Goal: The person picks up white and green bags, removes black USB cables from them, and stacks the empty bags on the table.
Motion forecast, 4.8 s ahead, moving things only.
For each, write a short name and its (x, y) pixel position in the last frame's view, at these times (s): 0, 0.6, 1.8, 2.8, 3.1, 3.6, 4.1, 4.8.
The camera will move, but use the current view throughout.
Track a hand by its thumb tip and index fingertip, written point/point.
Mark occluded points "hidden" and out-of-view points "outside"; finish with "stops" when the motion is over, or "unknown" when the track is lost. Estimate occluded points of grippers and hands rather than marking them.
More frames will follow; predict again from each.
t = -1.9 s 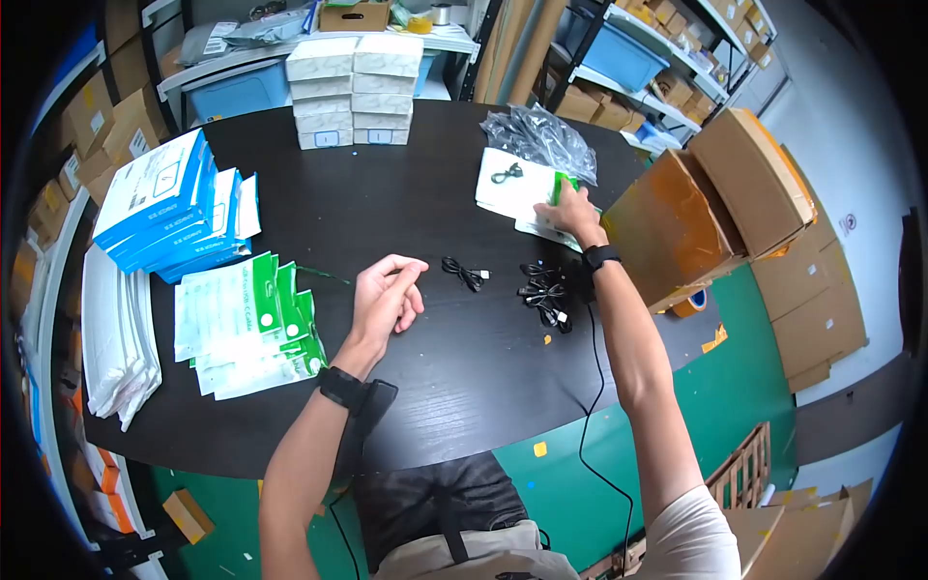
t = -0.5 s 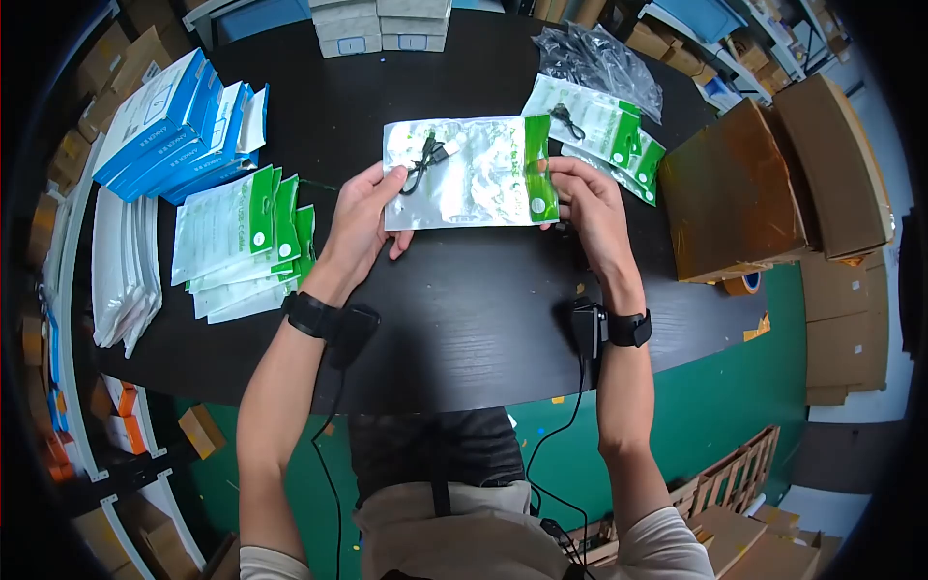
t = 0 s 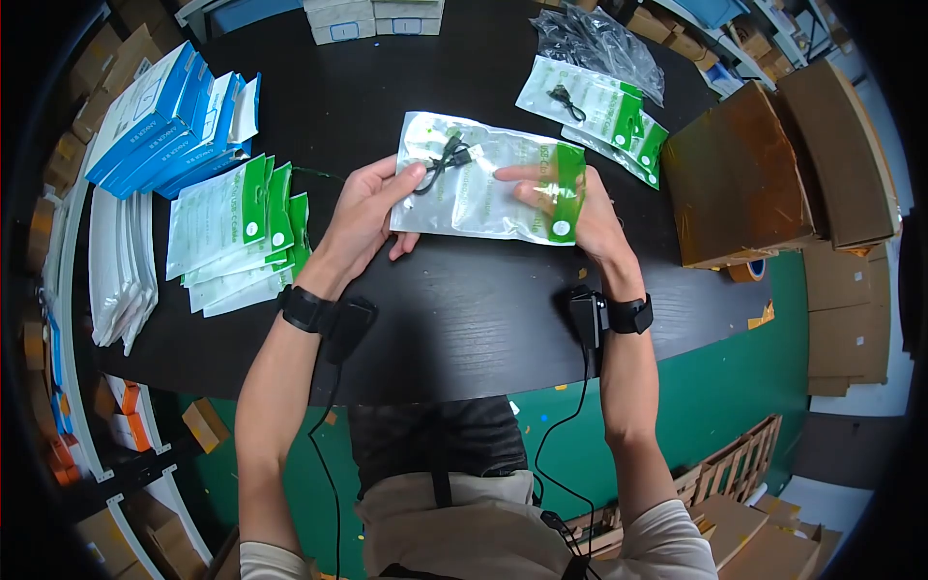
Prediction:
white and green plastic bag: (487, 178) (483, 186) (484, 183) (493, 173) (495, 176) (486, 185) (485, 186) (453, 144)
black coiled USB cable: (444, 159) (445, 163) (442, 172) (453, 174) (466, 177) (464, 189) (469, 181) (554, 141)
left hand: (418, 163)/(437, 173) (424, 172)/(438, 177) (413, 156)/(434, 164) (412, 159)/(424, 186) (419, 165)/(435, 185) (423, 170)/(435, 184) (425, 173)/(436, 190) (385, 147)/(402, 159)
right hand: (512, 194)/(505, 180) (504, 197)/(491, 154) (502, 196)/(491, 161) (499, 210)/(503, 146) (499, 209)/(502, 149) (493, 222)/(492, 165) (494, 211)/(491, 170) (576, 153)/(569, 136)

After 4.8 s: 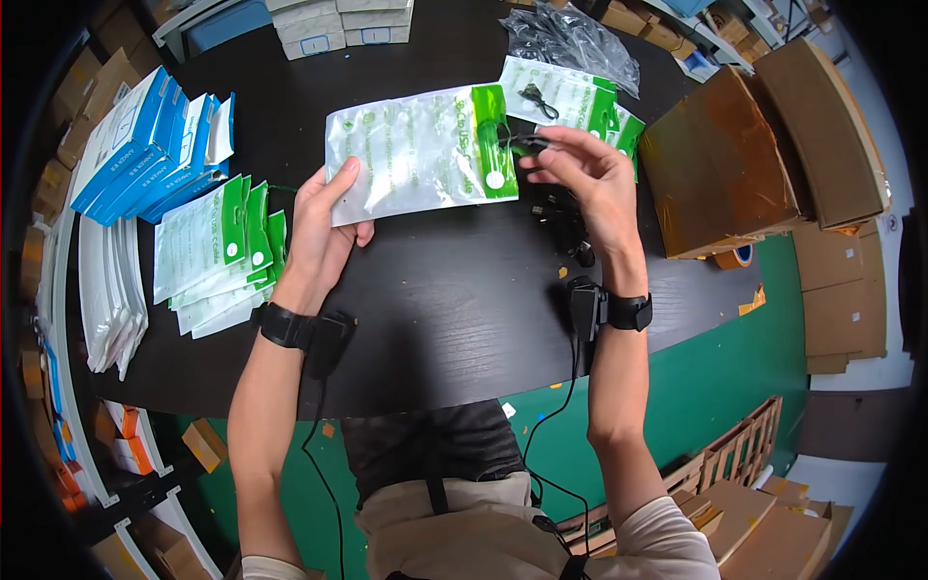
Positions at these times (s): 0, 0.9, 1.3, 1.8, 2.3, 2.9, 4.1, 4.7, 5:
white and green plastic bag: (420, 152) (417, 160) (420, 163) (421, 164) (426, 165) (437, 165) (194, 228) stops
white and green plastic bag: (558, 97) (558, 97) (558, 97) (558, 97) (558, 97) (558, 97) (551, 101) (399, 140) (396, 164)
black coiled USB cable: (538, 100) (538, 100) (538, 100) (538, 100) (538, 100) (538, 100) (541, 113) (393, 165) (382, 182)
left hand: (354, 161)/(371, 171) (355, 164)/(373, 171) (357, 163)/(375, 170) (360, 164)/(377, 170) (360, 161)/(377, 167) (365, 165)/(383, 177) (336, 287)/(337, 254) (338, 164)/(370, 168) (335, 168)/(361, 179)
right hand: (545, 152)/(538, 135) (512, 193)/(515, 177) (511, 197)/(512, 178) (514, 183)/(512, 174) (566, 146)/(566, 137) (579, 146)/(585, 117) (602, 124)/(596, 102) (515, 136)/(484, 108) (474, 171)/(469, 131)

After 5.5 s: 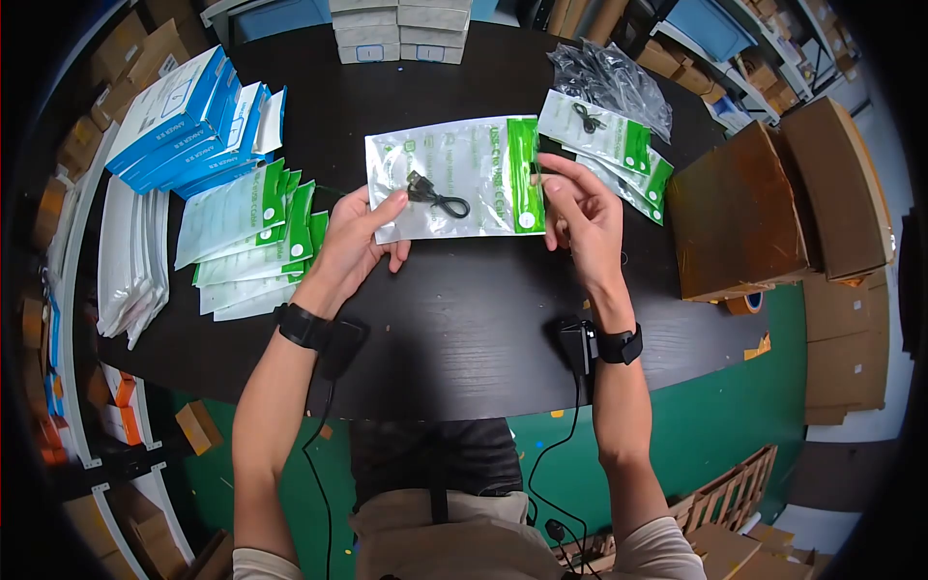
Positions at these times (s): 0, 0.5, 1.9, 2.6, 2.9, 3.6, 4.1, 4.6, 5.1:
white and green plastic bag: (455, 177) (456, 179) (474, 213) stops
black coiled USB cable: (436, 196) (438, 195) (462, 234) stops
left hand: (403, 190)/(409, 203) (405, 193)/(409, 205) (432, 222)/(432, 215) stops
right hand: (545, 186)/(540, 158) (544, 190)/(533, 176) (491, 245)/(489, 234) (490, 239)/(489, 233) unknown

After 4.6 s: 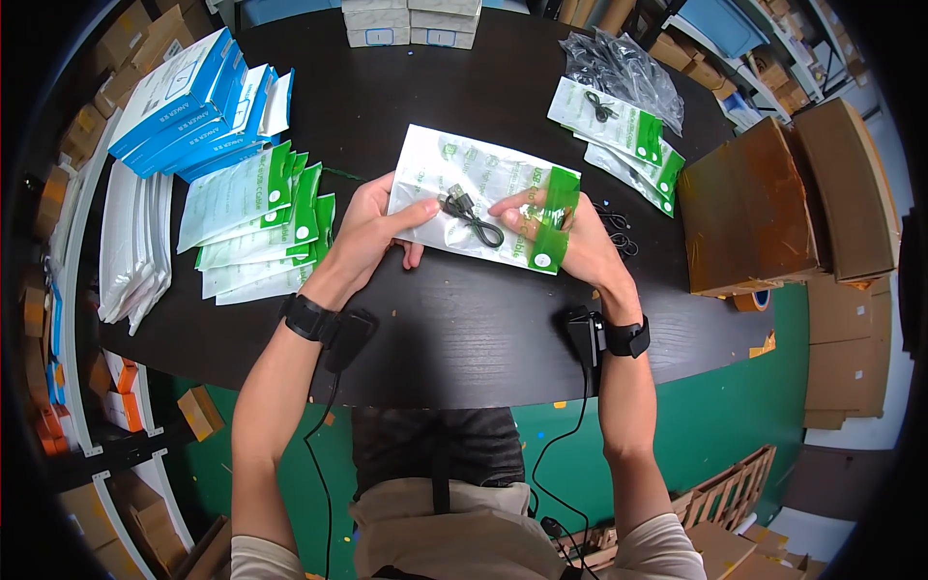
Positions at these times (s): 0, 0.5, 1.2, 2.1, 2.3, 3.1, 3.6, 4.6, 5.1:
right hand: (502, 218)/(499, 218) (503, 218)/(499, 218) (506, 223)/(499, 218) (510, 224)/(501, 218) (506, 223)/(500, 218) (506, 225)/(499, 217) (505, 224)/(500, 215) (491, 237)/(493, 210) (490, 253)/(495, 232)

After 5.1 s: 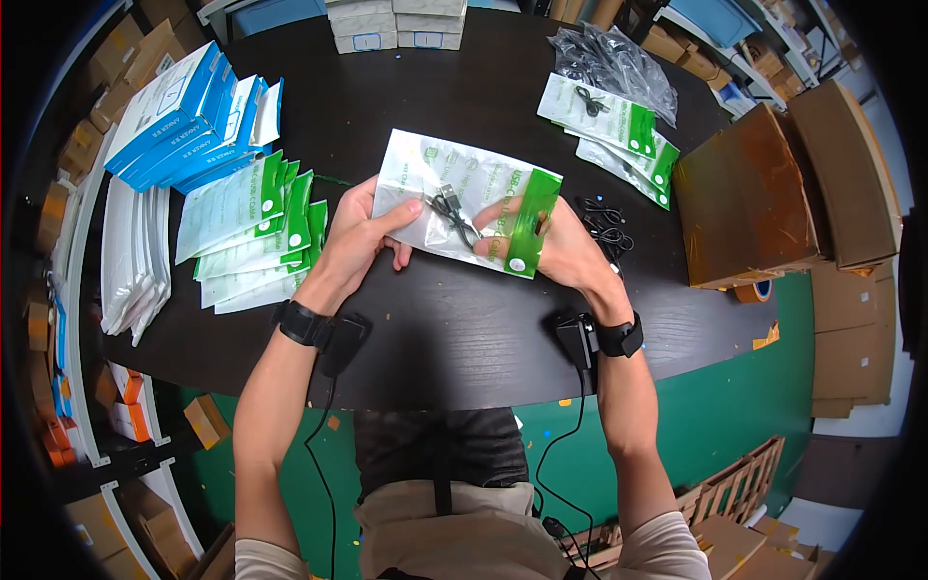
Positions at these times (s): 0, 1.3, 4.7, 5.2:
black coiled USB cable: (452, 216) (491, 189) (482, 203) (480, 205)
right hand: (479, 253)/(484, 232) (526, 196)/(513, 182) (518, 206)/(511, 195) (512, 214)/(509, 196)

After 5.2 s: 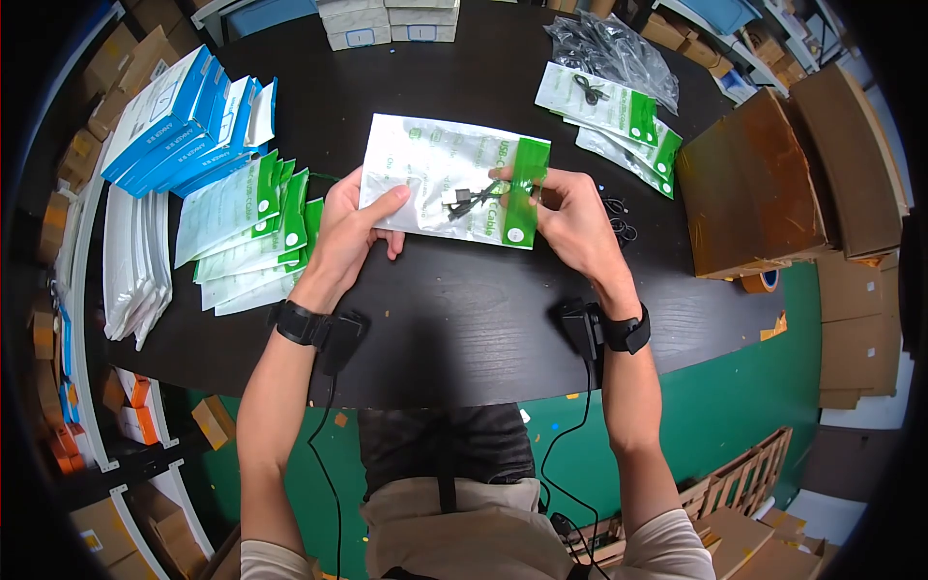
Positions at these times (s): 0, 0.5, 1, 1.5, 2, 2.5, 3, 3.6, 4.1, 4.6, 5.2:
white and green plastic bag: (454, 180) (440, 165) (444, 166) (297, 175) (229, 229) stops
black coiled USB cable: (477, 197) (551, 158) (602, 191) hidden hidden hidden hidden hidden hidden hidden hidden
white and green plastic bag: (596, 101) (596, 101) (596, 101) (596, 101) (593, 98) (541, 102) (439, 165) stops
black coiled USB cable: (590, 90) (590, 90) (590, 90) (590, 90) (586, 85) (526, 106) (427, 150) stops
left hand: (407, 187)/(408, 182) (394, 176)/(398, 171) (393, 177)/(397, 172) (225, 215)/(220, 189) (154, 249)/(126, 226) (423, 205)/(456, 212) (387, 174)/(404, 156) (393, 175)/(405, 162) (389, 174)/(400, 166) stops
right hand: (511, 206)/(507, 188) (572, 163)/(570, 152) (620, 191)/(620, 181) (632, 174)/(631, 165) (585, 120)/(591, 93) (579, 140)/(565, 120) (536, 132)/(531, 109) (534, 161)/(511, 144) (524, 160)/(527, 116) (526, 157)/(526, 123) (532, 151)/(522, 142)

